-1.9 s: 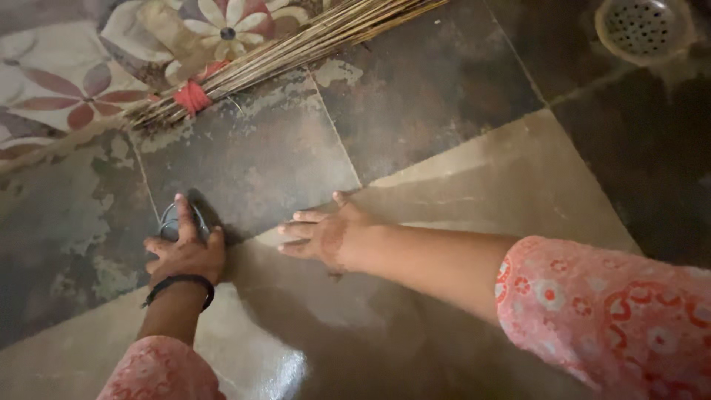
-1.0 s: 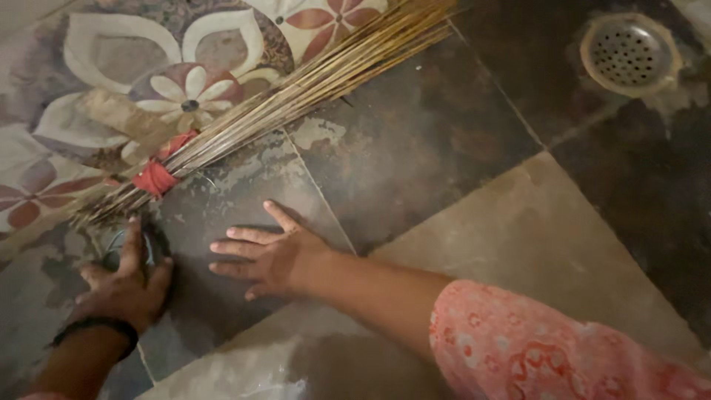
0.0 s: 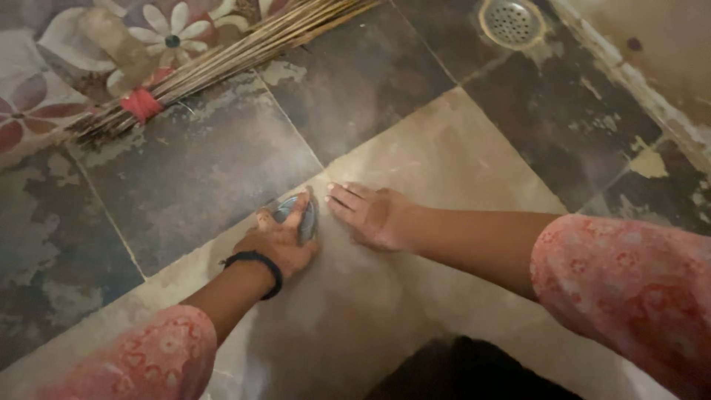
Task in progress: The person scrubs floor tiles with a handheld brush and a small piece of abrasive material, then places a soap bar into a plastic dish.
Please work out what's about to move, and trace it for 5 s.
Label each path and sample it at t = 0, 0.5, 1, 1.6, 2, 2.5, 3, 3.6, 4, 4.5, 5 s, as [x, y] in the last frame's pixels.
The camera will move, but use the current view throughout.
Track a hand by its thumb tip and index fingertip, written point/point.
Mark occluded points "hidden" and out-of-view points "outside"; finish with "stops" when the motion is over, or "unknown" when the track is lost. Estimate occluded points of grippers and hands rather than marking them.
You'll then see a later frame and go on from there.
grey oval scrub brush with red and white bristles: [294, 220] [370, 199] [473, 174] [461, 246] [440, 218] [439, 163] [332, 240] [338, 215] [305, 221] [270, 181] [303, 206]
left hand: [315, 247]/[302, 193] [356, 180]/[378, 186] [444, 158]/[449, 167] [393, 277]/[408, 209] [363, 273]/[371, 203] [320, 273]/[332, 213] [296, 288]/[303, 223] [295, 277]/[294, 216] [329, 249]/[304, 202] [279, 222]/[280, 174] [321, 232]/[307, 185]
right hand: [359, 238]/[331, 201] [395, 172]/[359, 194] [525, 126]/[463, 149] [459, 272]/[438, 231] [433, 256]/[422, 204] [424, 184]/[423, 145] [347, 272]/[312, 239] [332, 251]/[318, 201] [339, 239]/[313, 202] [372, 250]/[330, 226] [368, 246]/[330, 225]

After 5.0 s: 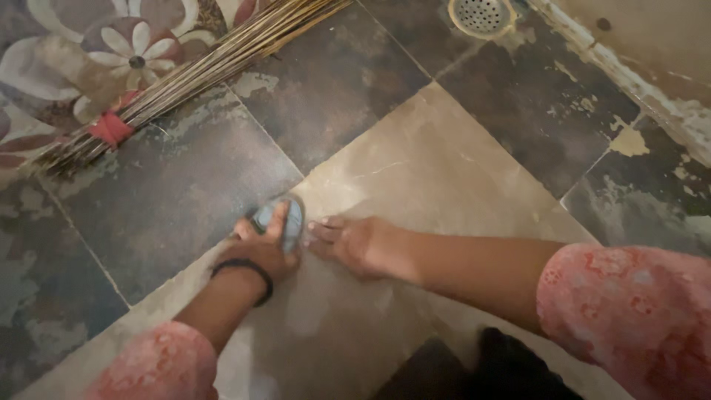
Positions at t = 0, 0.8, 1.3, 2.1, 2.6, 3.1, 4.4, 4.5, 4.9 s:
grey oval scrub brush with red and white bristles: [279, 226] [263, 262] [207, 229] [114, 299] [194, 311] [100, 323] [102, 343] [63, 348] [72, 362]
left hand: [300, 252]/[281, 202] [284, 294]/[267, 237] [237, 251]/[205, 205] [159, 296]/[108, 271] [230, 326]/[189, 282] [152, 317]/[83, 298] [150, 337]/[80, 317] [114, 339]/[36, 326] [128, 351]/[45, 340]
right hand: [352, 261]/[310, 243] [341, 259]/[308, 239] [341, 260]/[302, 247] [331, 291]/[291, 290] [285, 296]/[268, 297] [282, 300]/[248, 295] [278, 300]/[250, 303] [279, 302]/[249, 303] [270, 306]/[243, 306]

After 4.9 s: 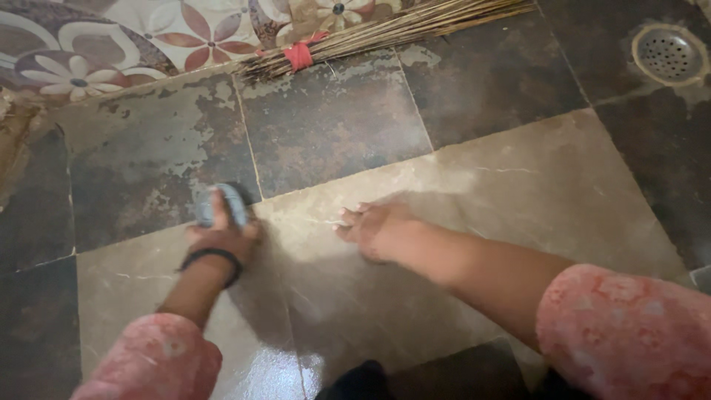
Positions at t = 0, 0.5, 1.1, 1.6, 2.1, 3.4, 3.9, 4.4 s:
grey oval scrub brush with red and white bristles: [222, 211] [224, 206] [221, 210] [217, 209] [207, 196] [250, 205] [249, 201] [302, 236]
left hand: [257, 221]/[211, 188] [258, 216]/[212, 183] [255, 223]/[210, 188] [251, 217]/[203, 186] [243, 205]/[196, 172] [283, 218]/[240, 178] [284, 212]/[237, 173] [333, 250]/[299, 202]
right hand: [366, 238]/[342, 229] [355, 251]/[325, 238] [360, 251]/[322, 239] [363, 250]/[322, 240] [362, 252]/[320, 239] [363, 248]/[315, 239] [358, 252]/[318, 241] [370, 261]/[333, 254]

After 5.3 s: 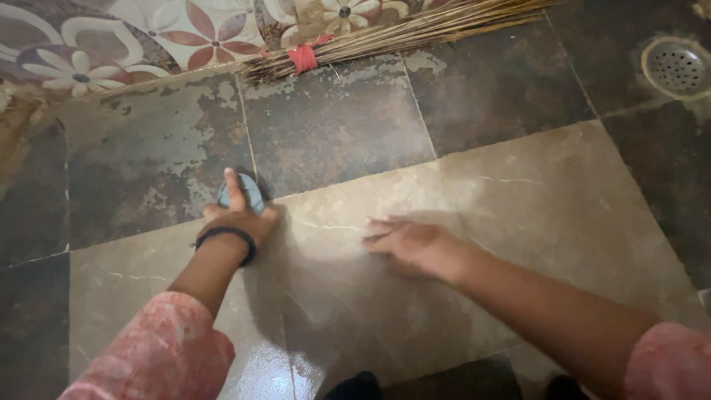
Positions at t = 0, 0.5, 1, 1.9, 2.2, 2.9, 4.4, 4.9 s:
grey oval scrub brush with red and white bristles: [241, 199] [301, 225] [221, 201] [387, 200] [368, 202] [419, 161] [425, 182] [456, 226]
left hand: [278, 205]/[225, 169] [331, 237]/[291, 196] [255, 197]/[199, 174] [348, 264]/[329, 207] [352, 271]/[320, 206] [350, 264]/[320, 197] [371, 225]/[351, 182] [416, 209]/[400, 164]
right hand: [399, 262]/[366, 243] [408, 260]/[374, 236] [400, 260]/[367, 232] [392, 217]/[390, 176] [374, 229]/[371, 187] [403, 188]/[417, 141] [414, 212]/[414, 164] [446, 263]/[446, 212]

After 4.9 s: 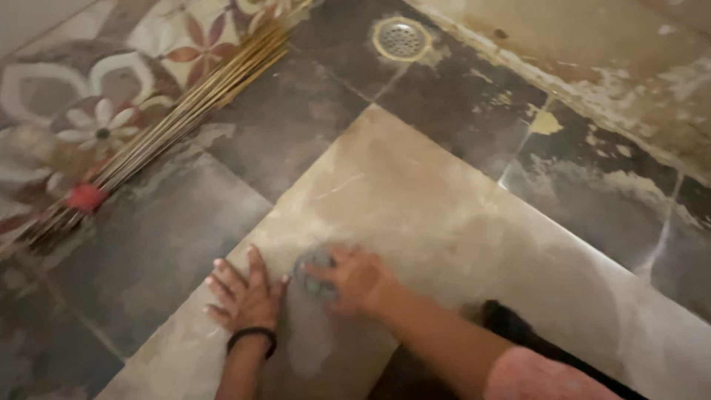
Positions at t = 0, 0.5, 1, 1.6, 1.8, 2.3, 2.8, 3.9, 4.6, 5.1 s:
grey oval scrub brush with red and white bristles: [322, 274] [387, 211] [416, 233] [413, 246] [421, 241] [454, 225] [459, 247] [521, 225] [572, 236] [536, 289]
left hand: [289, 277]/[250, 249] [308, 272]/[270, 238] [392, 277]/[362, 205] [395, 264]/[359, 202] [395, 265]/[358, 206] [396, 264]/[357, 209] [406, 292]/[385, 226] [448, 321]/[409, 242] [480, 304]/[461, 215] [500, 289]/[475, 209]
right hand: [334, 311]/[307, 269] [379, 239]/[375, 198] [416, 259]/[407, 217] [407, 275]/[403, 231] [416, 272]/[410, 230] [444, 252]/[443, 208] [461, 274]/[446, 237] [514, 252]/[503, 211] [565, 261]/[560, 223] [540, 323]/[523, 280]

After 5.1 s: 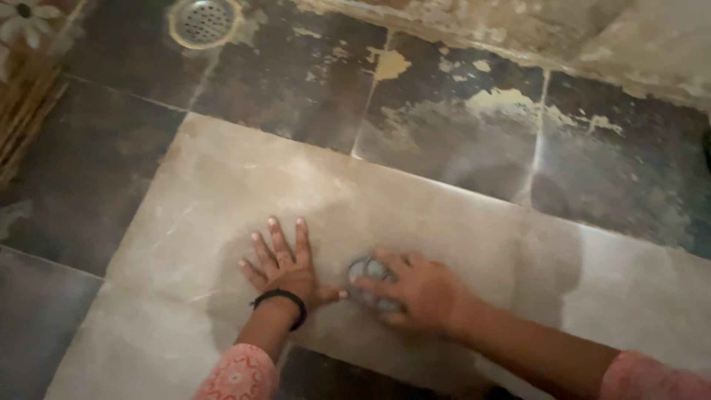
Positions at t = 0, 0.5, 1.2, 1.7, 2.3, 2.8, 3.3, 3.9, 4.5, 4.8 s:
grey oval scrub brush with red and white bristles: [377, 284] [471, 179] [504, 205] [417, 278] [457, 225] [498, 204] [454, 199] [444, 230] [453, 243] hidden
left hand: [346, 298]/[298, 220] [369, 302]/[346, 226] [367, 304]/[366, 242] [372, 305]/[369, 245] [379, 306]/[376, 242] [371, 306]/[371, 245] [340, 255]/[358, 214] [389, 246]/[400, 192] [528, 199]/[538, 165] [562, 188]/[557, 158]
right hand: [390, 318]/[358, 284] [451, 212]/[443, 170] [478, 228]/[476, 182] [424, 313]/[393, 275] [447, 259]/[430, 217] [480, 231]/[474, 188] [439, 234]/[432, 186] [455, 213]/[431, 191] outside/[710, 141] [687, 192]/[699, 169]

